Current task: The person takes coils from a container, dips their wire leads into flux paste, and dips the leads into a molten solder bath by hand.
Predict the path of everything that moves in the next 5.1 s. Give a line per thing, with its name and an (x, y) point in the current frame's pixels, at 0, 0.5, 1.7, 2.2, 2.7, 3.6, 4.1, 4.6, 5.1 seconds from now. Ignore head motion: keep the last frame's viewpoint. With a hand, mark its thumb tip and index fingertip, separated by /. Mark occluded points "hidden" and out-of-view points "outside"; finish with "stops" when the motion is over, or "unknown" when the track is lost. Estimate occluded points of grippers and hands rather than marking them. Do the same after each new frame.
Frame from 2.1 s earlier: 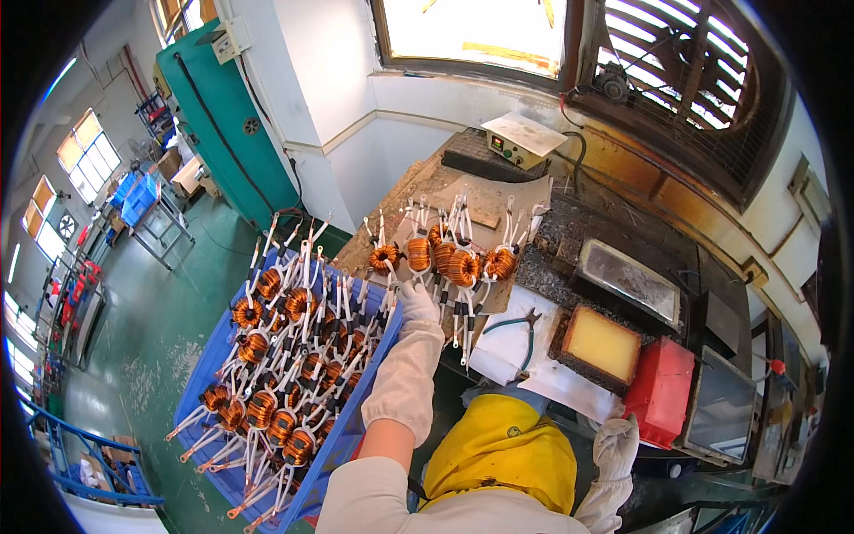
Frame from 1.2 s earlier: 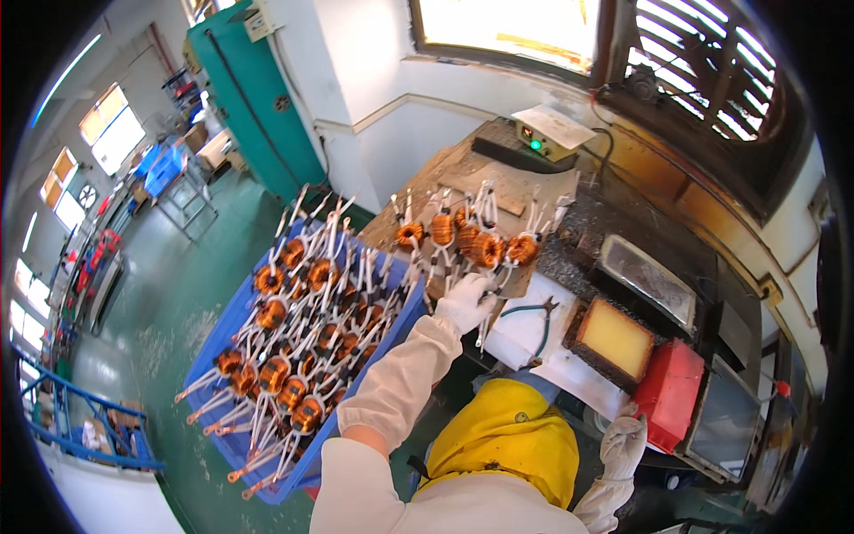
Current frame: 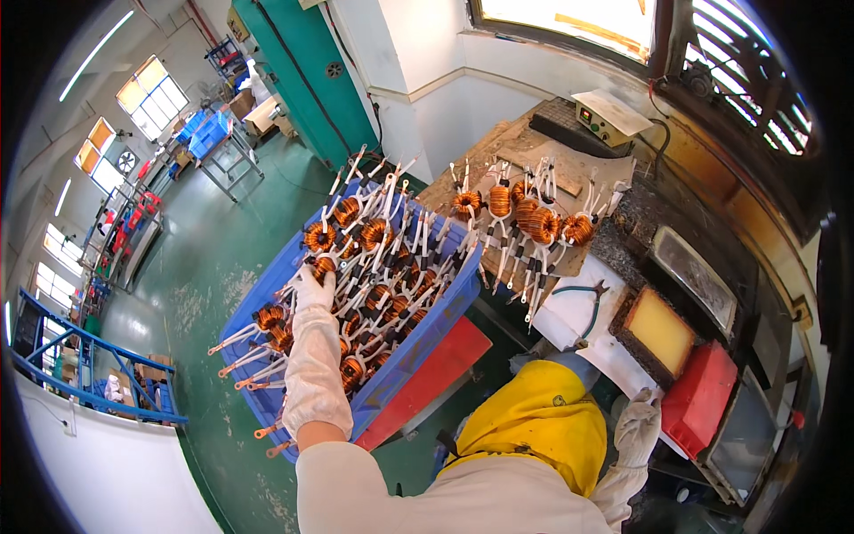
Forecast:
copper toroidal coil with white leads: (322, 270) (318, 263) (561, 361) (626, 392) (625, 405) (627, 404) (624, 403) (620, 416) (629, 421)
left hand: (327, 275)/(308, 270) (320, 266)/(310, 258) (546, 367)/(556, 348) (576, 433)/(597, 420) (581, 373)/(588, 363) (594, 389)/(602, 370) (574, 372)/(581, 363) (566, 334)/(581, 346) (562, 338)/(555, 297)
right hand: (661, 397)/(649, 388) (669, 406)/(661, 393) (571, 411)/(597, 371) (604, 402)/(615, 384) (602, 415)/(619, 395) (604, 416)/(608, 395) (600, 412)/(617, 395) (595, 418)/(628, 401) (605, 422)/(637, 409)

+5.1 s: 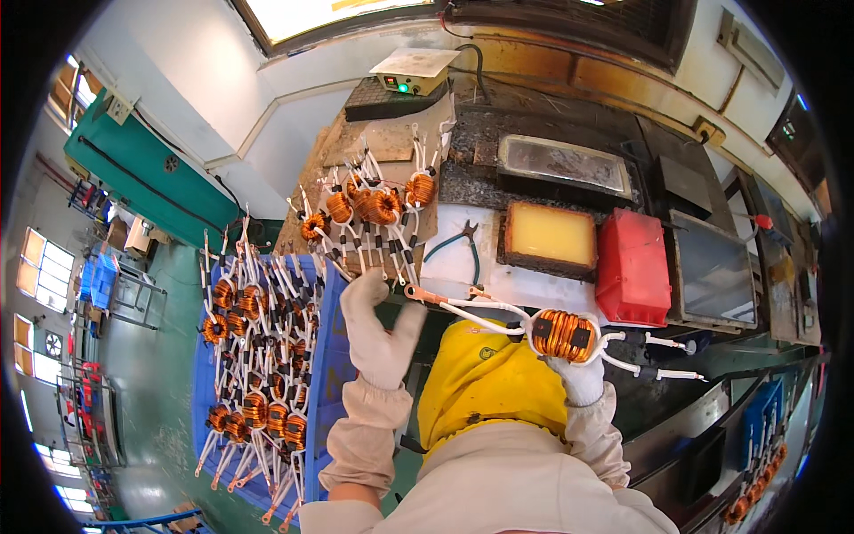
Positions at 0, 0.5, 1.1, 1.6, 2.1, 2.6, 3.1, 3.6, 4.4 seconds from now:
copper toroidal coil with white leads: (563, 335) (572, 346) (588, 318) (621, 280) (631, 246) (631, 250) (633, 247) (646, 229) (648, 204)
left hand: (423, 308)/(394, 276) (497, 354)/(502, 324) (480, 331)/(467, 281) (452, 316)/(446, 297) (398, 355)/(382, 331) (398, 357)/(382, 333) (397, 356)/(382, 333) (398, 356)/(381, 332) (405, 353)/(388, 330)
right hand: (537, 350)/(564, 320) (538, 360)/(556, 328) (581, 338)/(572, 312) (608, 298)/(621, 273) (624, 258)/(635, 243) (621, 264)/(637, 246) (623, 260)/(637, 244) (638, 235)/(645, 226) (641, 208)/(653, 205)

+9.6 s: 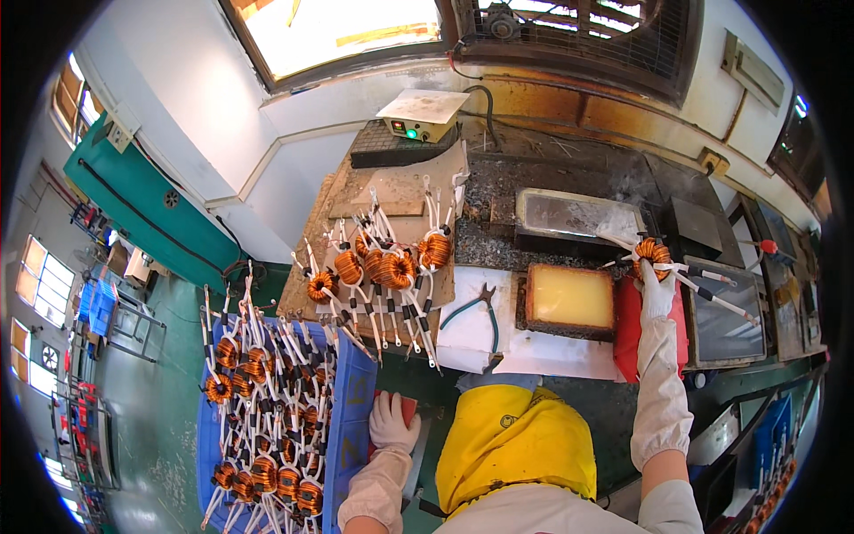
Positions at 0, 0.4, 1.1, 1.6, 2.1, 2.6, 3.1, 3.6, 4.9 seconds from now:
copper toroidal coil with white leads: (651, 256) (650, 256) (652, 258) (658, 259) (666, 246) (662, 239) stops
right hand: (645, 260)/(656, 252) (645, 260)/(656, 252) (648, 262)/(655, 254) (654, 263)/(660, 255) (657, 250)/(664, 242) stops

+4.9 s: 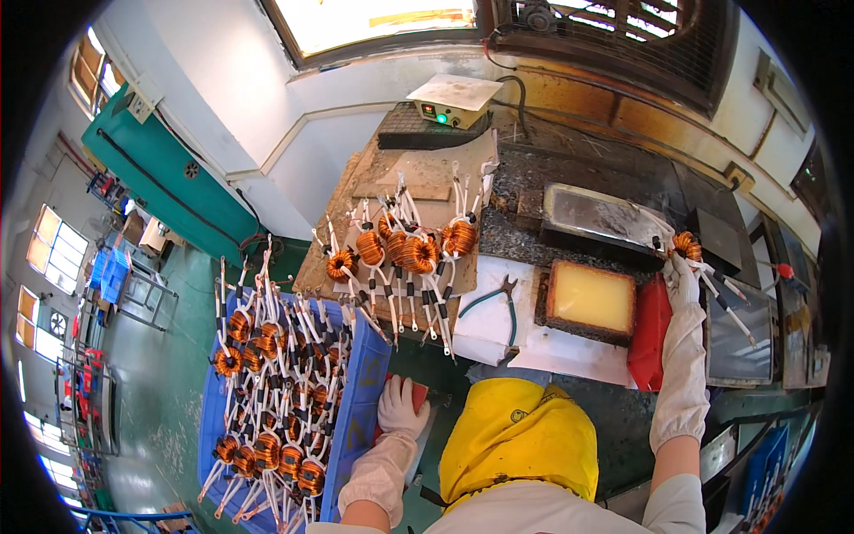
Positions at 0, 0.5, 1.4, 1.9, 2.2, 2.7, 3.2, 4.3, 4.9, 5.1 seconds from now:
copper toroidal coil with white leads: (686, 247) (687, 249) (693, 253) (730, 302) (745, 348) (727, 392) (683, 355) (366, 247) stops
left hand: (425, 403)/(409, 379) (422, 404)/(407, 380) (421, 403)/(406, 379) (423, 399)/(407, 376) (447, 389)/(442, 374) (620, 416)/(631, 390) (650, 367)/(654, 342) (388, 262)/(377, 262) (398, 262)/(361, 260) (407, 267)/(376, 259)
right hand: (675, 255)/(677, 252) (674, 253)/(678, 250) (676, 255)/(680, 249) (721, 300)/(720, 297) (743, 352)/(732, 325) (717, 398)/(720, 375) (688, 364)/(677, 345) (616, 372)/(600, 367) stops

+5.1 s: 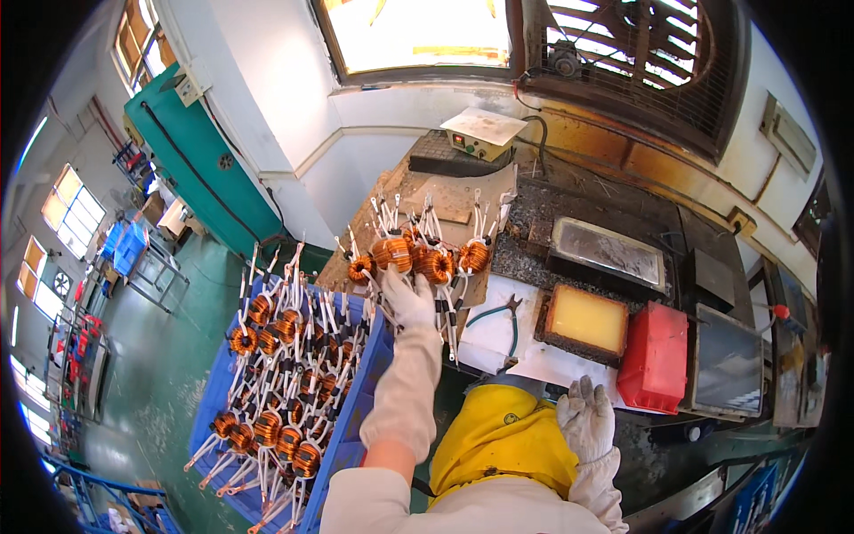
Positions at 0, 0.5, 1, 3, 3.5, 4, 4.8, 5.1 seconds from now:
white work glove: hidden (570, 444) (626, 442) (605, 448) (604, 445) (603, 441) (508, 405) (481, 407)
left hand: (423, 279)/(397, 268) (584, 441)/(609, 435) (556, 512)/(559, 517) (448, 533)/outside outside unknown
right hand: (602, 389)/(588, 380) (632, 392)/(616, 388) (674, 418)/(693, 403) (639, 417)/(650, 407) (630, 420)/(647, 408) (634, 414)/(634, 406) (540, 364)/(526, 370) (513, 379)/(502, 383)

